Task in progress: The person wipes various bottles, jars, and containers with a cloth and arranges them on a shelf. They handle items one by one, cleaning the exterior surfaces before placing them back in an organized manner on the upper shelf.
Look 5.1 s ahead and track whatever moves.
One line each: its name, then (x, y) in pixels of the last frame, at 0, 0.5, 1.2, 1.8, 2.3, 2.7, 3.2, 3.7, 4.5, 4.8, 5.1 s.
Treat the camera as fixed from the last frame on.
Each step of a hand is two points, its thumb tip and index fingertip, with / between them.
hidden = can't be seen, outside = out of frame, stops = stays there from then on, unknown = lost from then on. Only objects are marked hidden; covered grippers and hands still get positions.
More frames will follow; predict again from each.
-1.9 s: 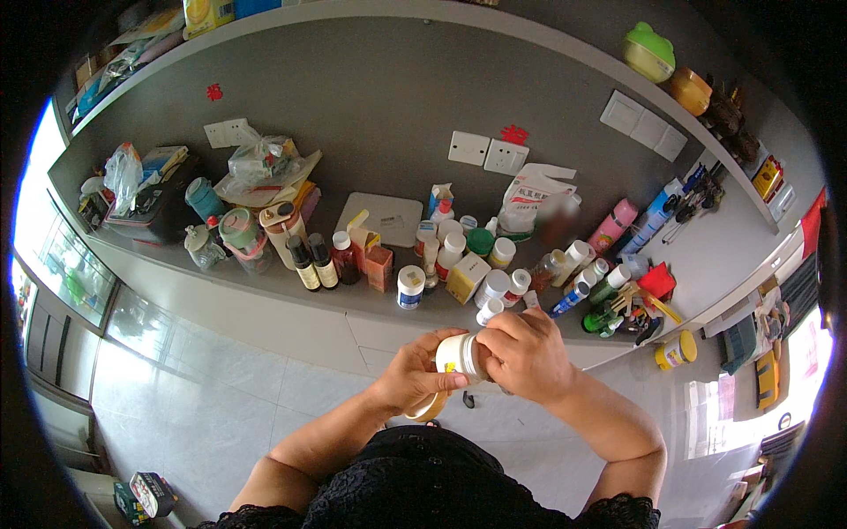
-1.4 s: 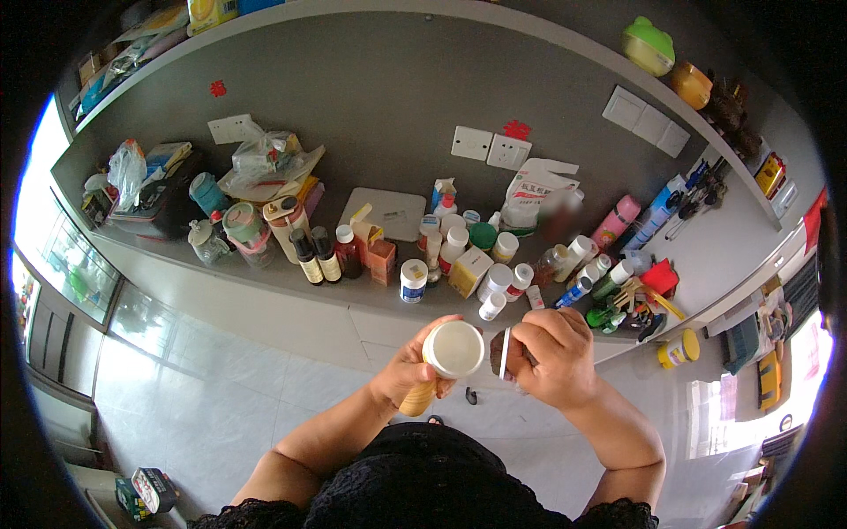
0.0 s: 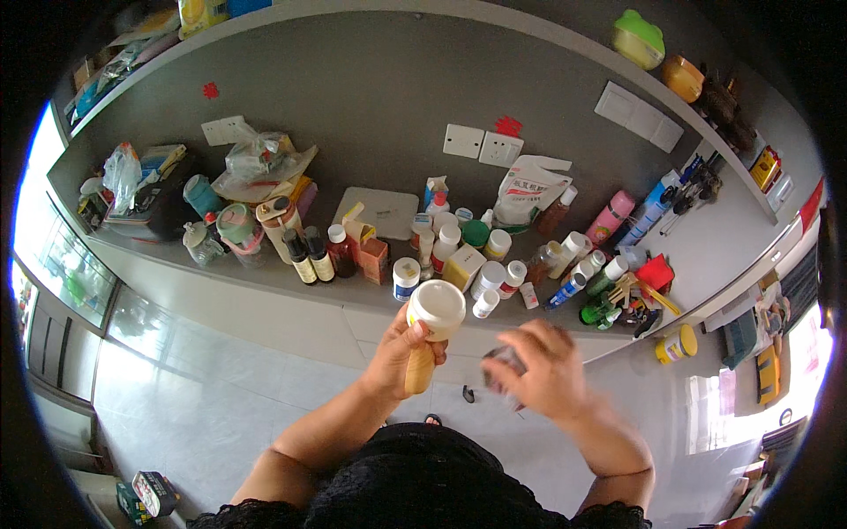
cream jar with yellow label: (435, 309) (437, 303) (446, 338) (447, 359) (459, 354) (452, 350) (463, 330) outside outside stops
tan jar lid: (420, 368) (432, 365) (474, 339) (471, 359) (486, 354) (480, 350) (477, 327) outside outside stops
pink-grey cloth: (503, 370) (441, 413) (498, 380) (497, 382) (504, 395) (498, 400) (507, 399) (500, 111) (614, 268) (562, 357) (525, 387)
left hand: (419, 327)/(436, 300) (425, 318)/(431, 286) (459, 364)/(455, 307) (442, 323)/(465, 347) (469, 384)/(462, 324) (466, 386)/(459, 316) (474, 367)/(461, 286) outside outside (462, 312)/(455, 295) (464, 292)/(444, 264)
right hand: (484, 370)/(500, 337) (425, 395)/(446, 339) (477, 371)/(474, 310) (489, 381)/(469, 349) (481, 393)/(492, 321) (479, 383)/(486, 319) (484, 385)/(512, 279) (450, 21)/outside (617, 187)/(594, 121) (575, 324)/(574, 302) (540, 355)/(538, 343)

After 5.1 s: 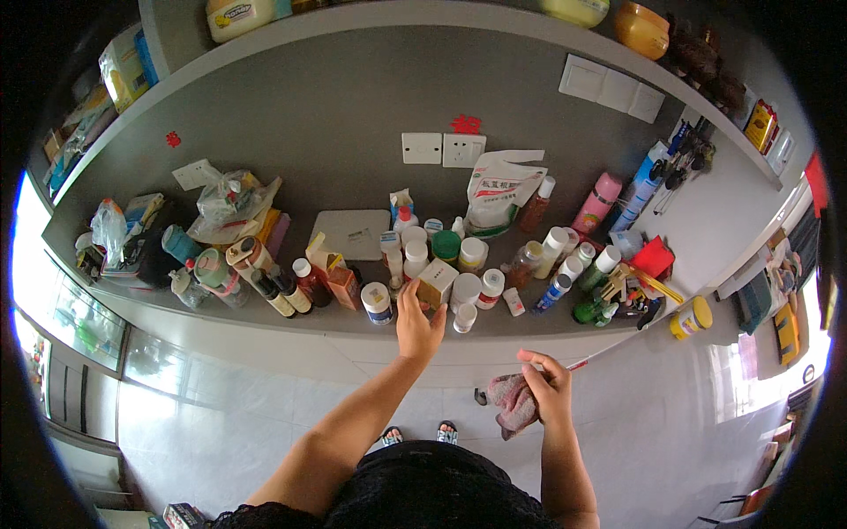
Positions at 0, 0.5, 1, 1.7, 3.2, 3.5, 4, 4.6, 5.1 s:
pink-grey cloth: (512, 402) (511, 399) (515, 312) (460, 326) (454, 349) (442, 369) (466, 378) (484, 379) (502, 387)
yellow and white box: (434, 284) (431, 280) (454, 328) (424, 349) (271, 172) outside (214, 5) outside outside
left hand: (442, 307)/(415, 282) (442, 297)/(410, 270) (445, 344)/(428, 293) (406, 368)/(400, 308) (280, 242)/(234, 140) unknown
right hand: (525, 367)/(523, 355) (522, 366)/(520, 357) (516, 308)/(512, 277) (460, 313)/(468, 282) (449, 342)/(469, 288) (433, 365)/(451, 315) (453, 381)/(472, 329) (472, 386)/(492, 330) (486, 400)/(509, 344)

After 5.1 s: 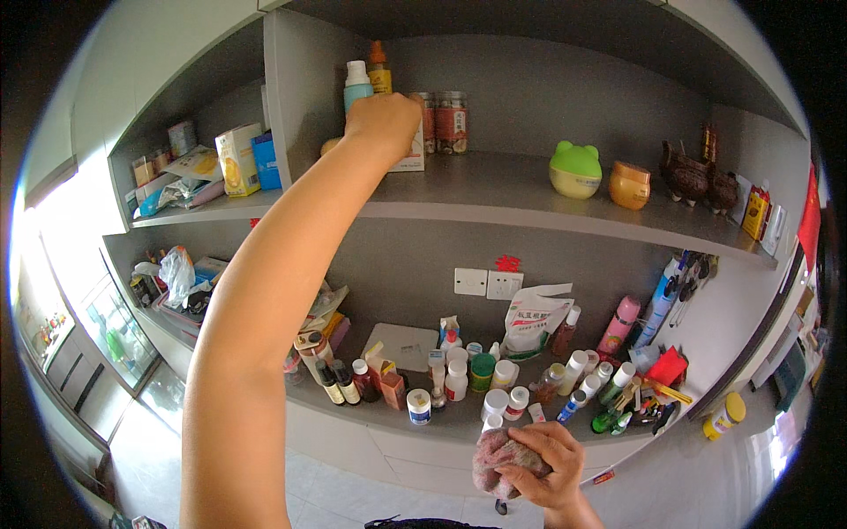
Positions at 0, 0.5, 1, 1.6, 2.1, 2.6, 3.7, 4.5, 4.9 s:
cream jar with yellow label: (328, 151) (328, 151) (328, 151) (328, 151) (328, 151) (328, 151) (328, 151) (341, 161) (348, 167)
tan jar lid: (330, 143) (330, 143) (330, 143) (330, 143) (330, 143) (330, 143) (330, 143) (342, 145) (349, 146)
pink-grey cloth: (507, 462) (513, 453) (537, 464) (497, 463) (484, 451) (479, 409) (484, 385) (488, 407) (482, 427)
white bottle with blue label: (418, 406) (418, 406) (418, 406) (421, 406) (432, 417) (433, 429) (361, 199) (401, 142) (386, 145)
left hand: (402, 141)/(405, 107) (433, 140)/(420, 105) (424, 415)/(421, 401) (437, 424)/(404, 404) (435, 426)/(434, 411) (409, 424)/(446, 431) (366, 237)/(350, 212) (405, 156)/(368, 120) (354, 132)/(336, 111)
right hand: (494, 470)/(516, 432) (507, 456)/(525, 425) (539, 456)/(555, 437) (499, 450)/(511, 438) (484, 441)/(498, 426) (478, 396)/(487, 373) (481, 377)/(486, 329) (482, 404)/(492, 358) (476, 428)/(484, 381)

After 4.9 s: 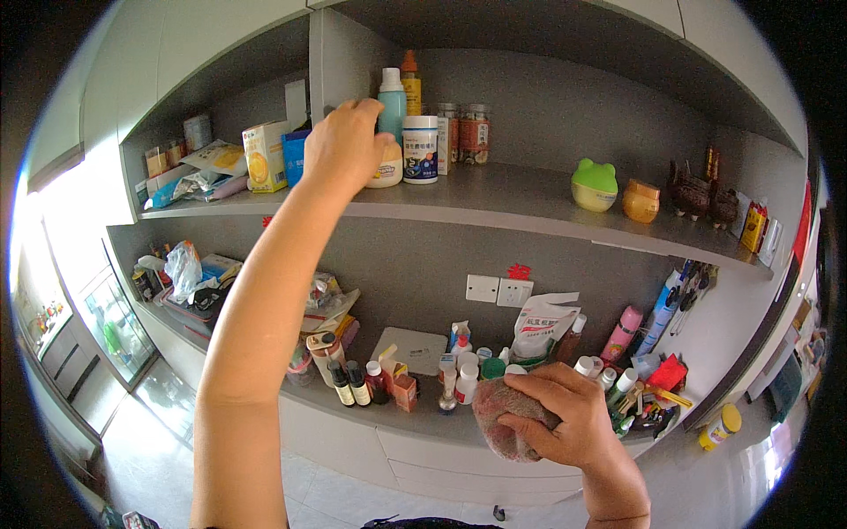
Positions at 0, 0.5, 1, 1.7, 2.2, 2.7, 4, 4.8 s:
cream jar with yellow label: (385, 169) (380, 177) (552, 179) (585, 187) (605, 192) stops
tan jar lid: (389, 149) (387, 152) (552, 163) (585, 169) (607, 174) stops
pink-grey cloth: (512, 418) (498, 429) (661, 298) (703, 274) (688, 320) (556, 458) (514, 473) (523, 473)
small white bottle: (502, 427) (502, 427) (502, 427) (502, 427) (502, 427) (499, 428) (471, 425) (475, 411)
green frog-shaped jar: (594, 185) (594, 185) (594, 185) (643, 195) stops
round orange jar: (641, 200) (641, 200) (641, 200) (671, 208) stops
left hand: (392, 136)/(375, 115) (402, 168)/(379, 146) (567, 201)/(538, 150) (629, 209)/(606, 164) (567, 297)/(562, 265) (508, 438)/(488, 424) (481, 436)/(468, 422) (515, 418)/(496, 386)
right hand: (505, 420)/(515, 375) (498, 429)/(507, 385) (658, 256)/(672, 217) (689, 229)/(681, 201) (701, 292)/(710, 261) (565, 445)/(575, 433) (514, 457)/(517, 445) (527, 461)/(533, 448)

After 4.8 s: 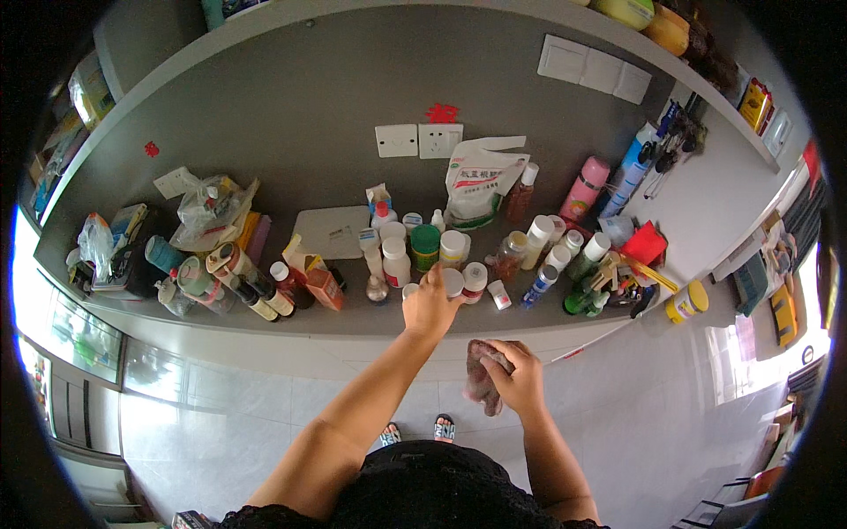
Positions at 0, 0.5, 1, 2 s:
pink-grey cloth: (484, 376) (453, 347) (459, 357) (442, 316)
wide white pill bottle: (450, 283) (435, 356) (428, 361) (302, 291)
left hand: (464, 301)/(435, 262) (463, 353)/(445, 319) (430, 373)/(437, 327) (263, 299)/(331, 215)
right hand: (487, 359)/(491, 342) (444, 343)/(461, 305) (441, 332)/(444, 302) (438, 271)/(460, 206)

